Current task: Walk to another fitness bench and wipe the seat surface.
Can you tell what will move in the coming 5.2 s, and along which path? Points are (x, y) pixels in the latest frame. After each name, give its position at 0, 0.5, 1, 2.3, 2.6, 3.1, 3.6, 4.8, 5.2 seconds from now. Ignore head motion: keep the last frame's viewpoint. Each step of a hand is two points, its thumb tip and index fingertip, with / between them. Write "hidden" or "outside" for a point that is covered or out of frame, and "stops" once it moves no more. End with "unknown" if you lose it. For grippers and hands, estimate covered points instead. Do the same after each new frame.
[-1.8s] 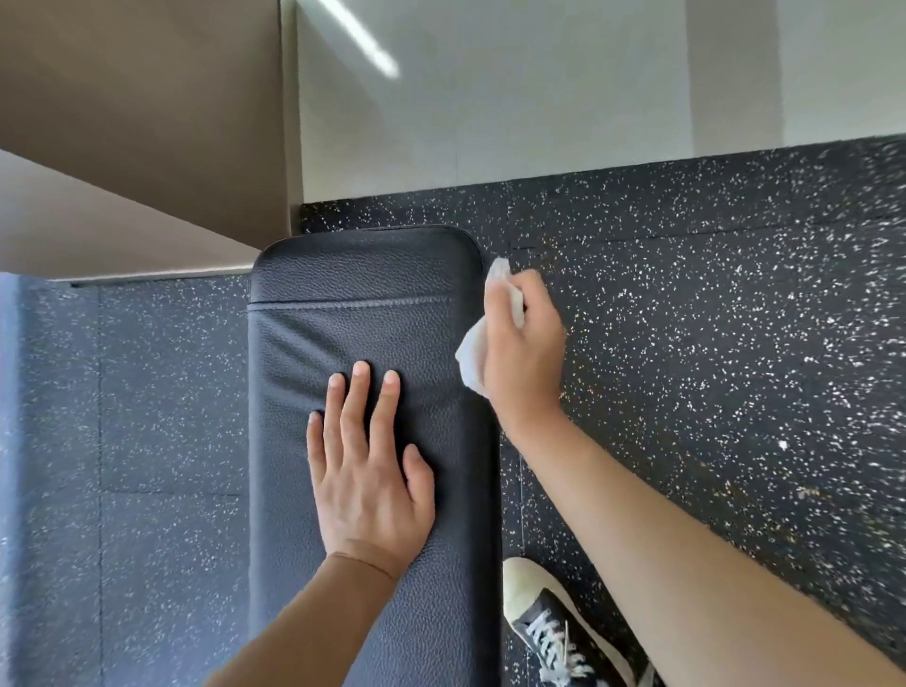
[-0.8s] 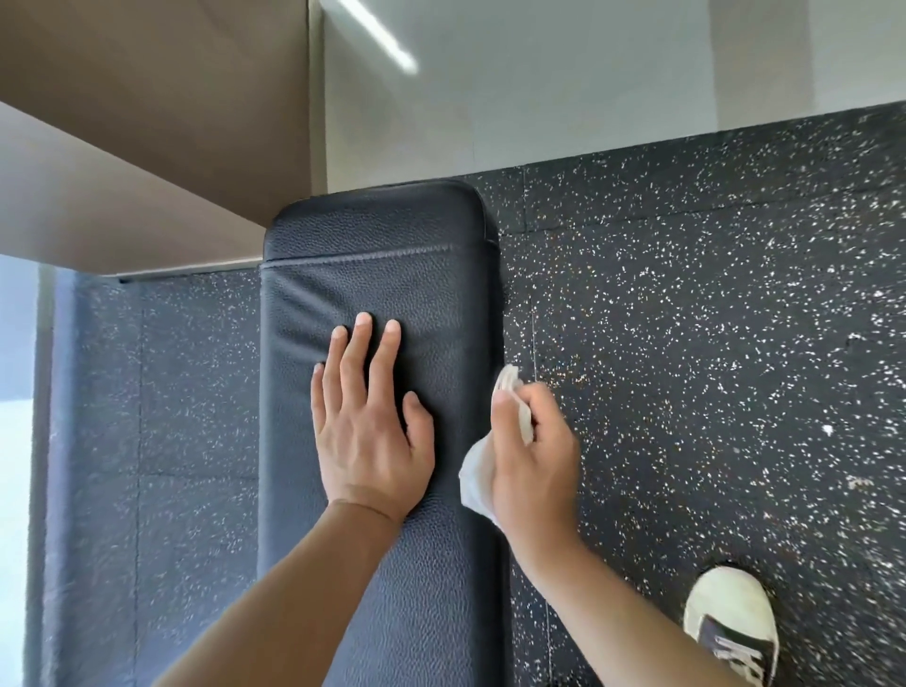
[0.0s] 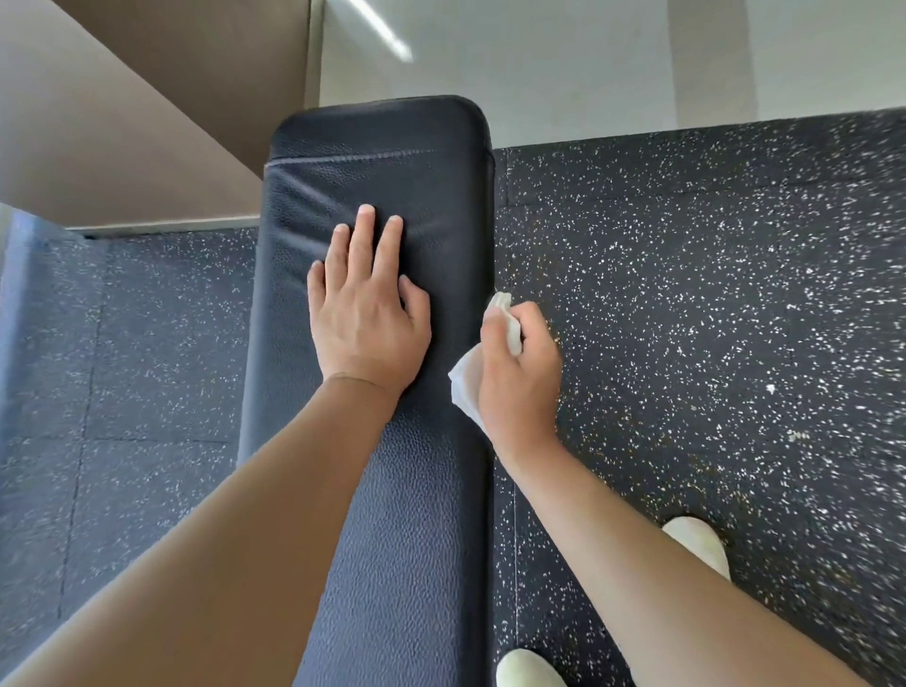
white tissue paper: (474, 368) (466, 582) (469, 444) (484, 336) (482, 416) (487, 386) (479, 528) (482, 584) (481, 512)
left hand: (400, 283)/(387, 222) (390, 552)/(387, 476) (389, 571)/(383, 495) (398, 575)/(388, 493) (401, 577)/(390, 492) (399, 576)/(389, 493) stops
right hand: (495, 308)/(506, 349) (492, 514)/(506, 553) (494, 382)/(504, 426) (501, 272)/(510, 312) (498, 344)/(510, 392) (500, 322)/(510, 358) (496, 456)/(503, 499) (503, 509)/(505, 551) (505, 442)/(515, 493)

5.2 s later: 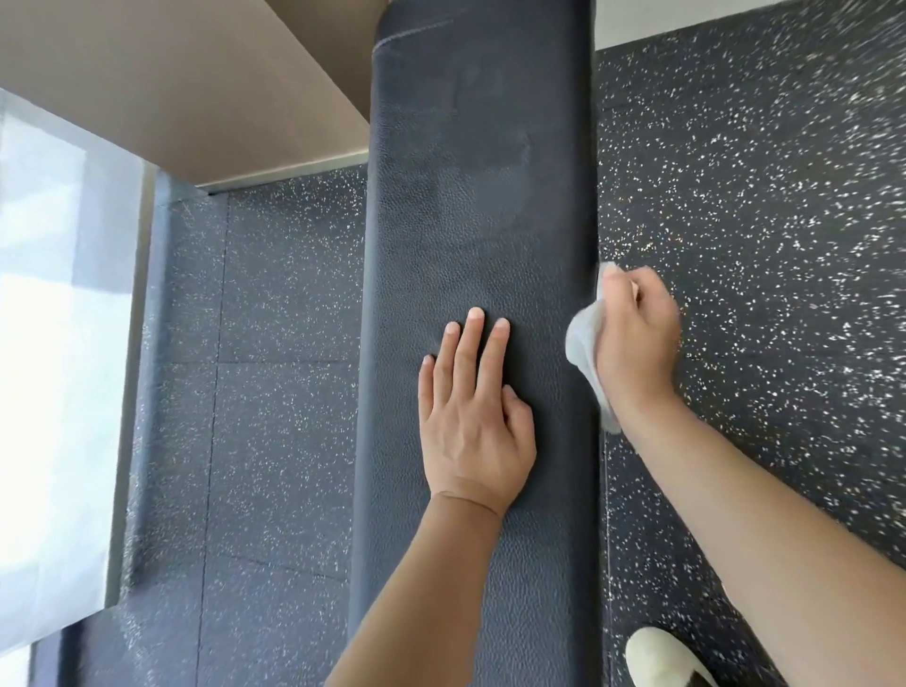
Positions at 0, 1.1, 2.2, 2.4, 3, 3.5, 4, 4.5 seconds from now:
white tissue paper: (587, 340) (590, 621) (477, 513) (422, 462) (373, 623) (348, 572) (355, 514) (355, 613)
left hand: (506, 392)/(496, 322) outside/(467, 610) outside/(461, 613) (476, 685)/(450, 619) outside outside outside outside
right hand: (612, 271)/(624, 316) (620, 555)/(618, 592) (411, 538)/(420, 529) (367, 484)/(378, 476) outside/(325, 674) (323, 609)/(331, 602) (342, 539)/(349, 528) (335, 652)/(348, 623)

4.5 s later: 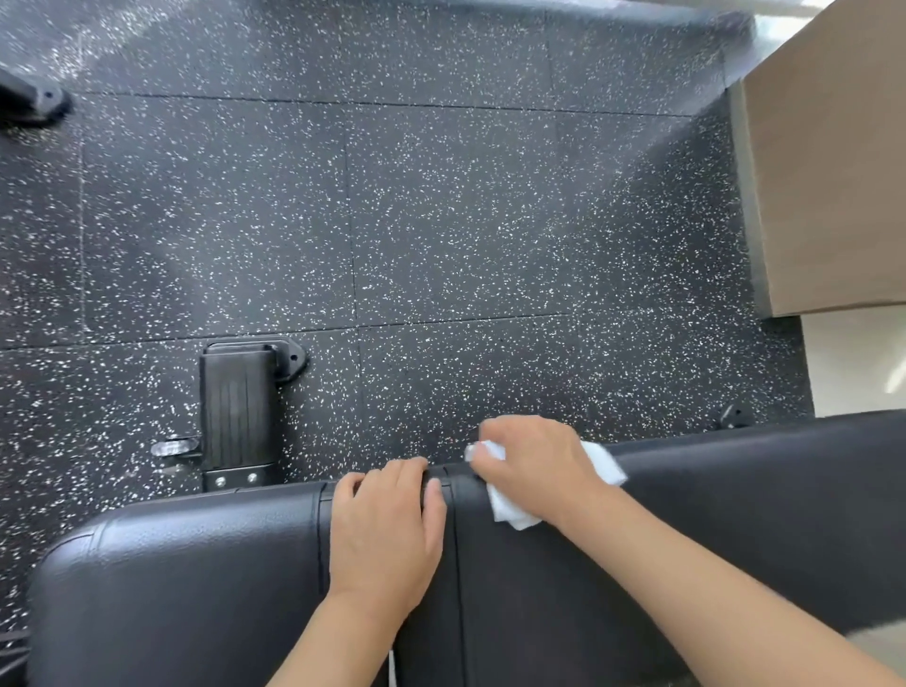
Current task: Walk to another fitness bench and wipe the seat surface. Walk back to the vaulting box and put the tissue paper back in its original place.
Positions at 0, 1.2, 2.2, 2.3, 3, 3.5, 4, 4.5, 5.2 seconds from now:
white tissue paper: (541, 476) (738, 451) (884, 438) outside outside (854, 495) outside (890, 530) outside
left hand: (431, 482)/(426, 477) (667, 446)/(662, 472) (795, 435)/(765, 447) (800, 438)/(761, 437) (803, 434)/(761, 433) (792, 443)/(764, 446) (759, 468)/(733, 430) (773, 470)/(739, 433) outside
right hand: (479, 443)/(509, 454) (670, 417)/(697, 437) (825, 402)/(854, 419) (889, 394)/outside outside (822, 454)/(831, 471) outside (859, 516)/(859, 521) outside

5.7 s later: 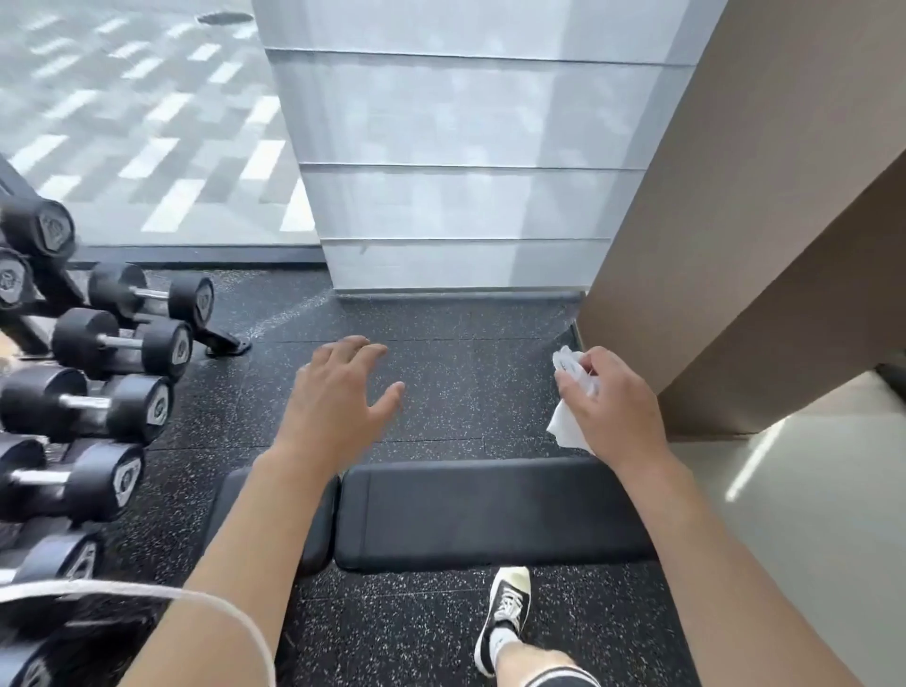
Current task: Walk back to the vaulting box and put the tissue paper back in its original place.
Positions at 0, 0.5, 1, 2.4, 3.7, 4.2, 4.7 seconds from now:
white tissue paper: (571, 401) (478, 319) (339, 274) hidden hidden hidden hidden
left hand: (400, 381)/(383, 343) (275, 346)/(241, 302) (131, 389)/(44, 364) unknown
right hand: (564, 373)/(576, 380) (460, 279)/(478, 288) (304, 244)/(325, 242) unknown

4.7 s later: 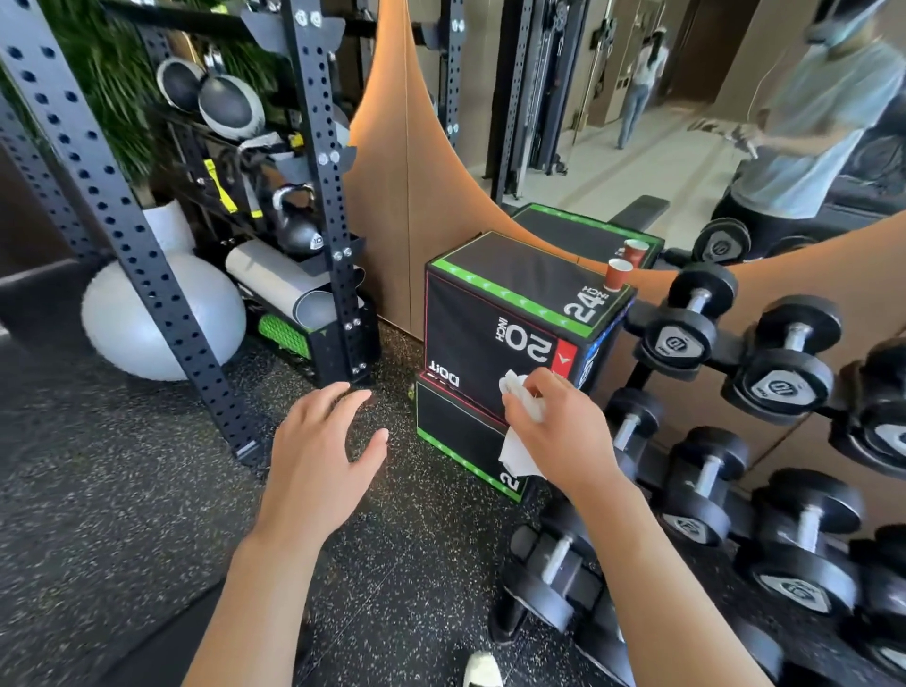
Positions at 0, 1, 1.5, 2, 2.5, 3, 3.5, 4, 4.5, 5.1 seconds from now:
white tissue paper: (520, 424) (549, 284) (515, 252) (510, 248) (542, 251) (545, 275) (544, 290) (547, 287) (544, 294) (538, 292)
left hand: (382, 430)/(366, 390) (469, 268)/(462, 251) (455, 235)/(453, 222) (463, 222)/(466, 216) (498, 228)/(501, 224) (523, 248)/(524, 249) (522, 279)/(528, 277) (532, 280)/(541, 279) (528, 285)/(538, 285) (526, 276)/(533, 279)
right hand: (511, 388)/(536, 407) (547, 262)/(558, 275) (517, 233)/(526, 248) (515, 230)/(521, 245) (543, 240)/(551, 249) (545, 268)/(552, 273) (535, 286)/(546, 288) (537, 290)/(546, 288) (556, 298)/(561, 296) (555, 301)/(558, 295)

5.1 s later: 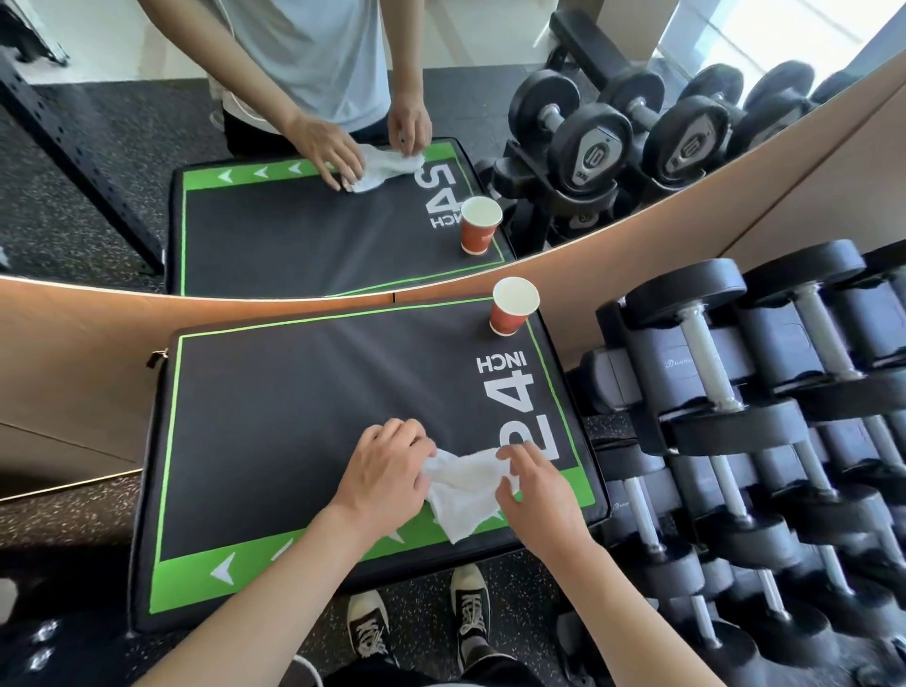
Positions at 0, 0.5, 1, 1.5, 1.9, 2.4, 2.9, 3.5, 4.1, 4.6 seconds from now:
white tissue paper: (464, 489) (462, 498) (429, 465) (434, 464) (407, 436) (398, 423) (399, 427) (395, 422) (287, 405) (239, 368)
left hand: (410, 471)/(426, 463) (438, 460)/(431, 462) (376, 437)/(371, 444) (410, 417)/(424, 407) (361, 390)/(368, 389) (382, 450)/(386, 426) (382, 458)/(384, 419) (387, 461)/(389, 429) (280, 442)/(282, 412) (229, 402)/(233, 376)
right hand: (505, 480)/(498, 460) (501, 472)/(495, 455) (478, 458)/(472, 443) (477, 417)/(463, 403) (455, 389)/(442, 384) (417, 460)/(418, 456) (417, 456)/(408, 429) (407, 449)/(403, 418) (303, 430)/(298, 399) (252, 395)/(250, 364)

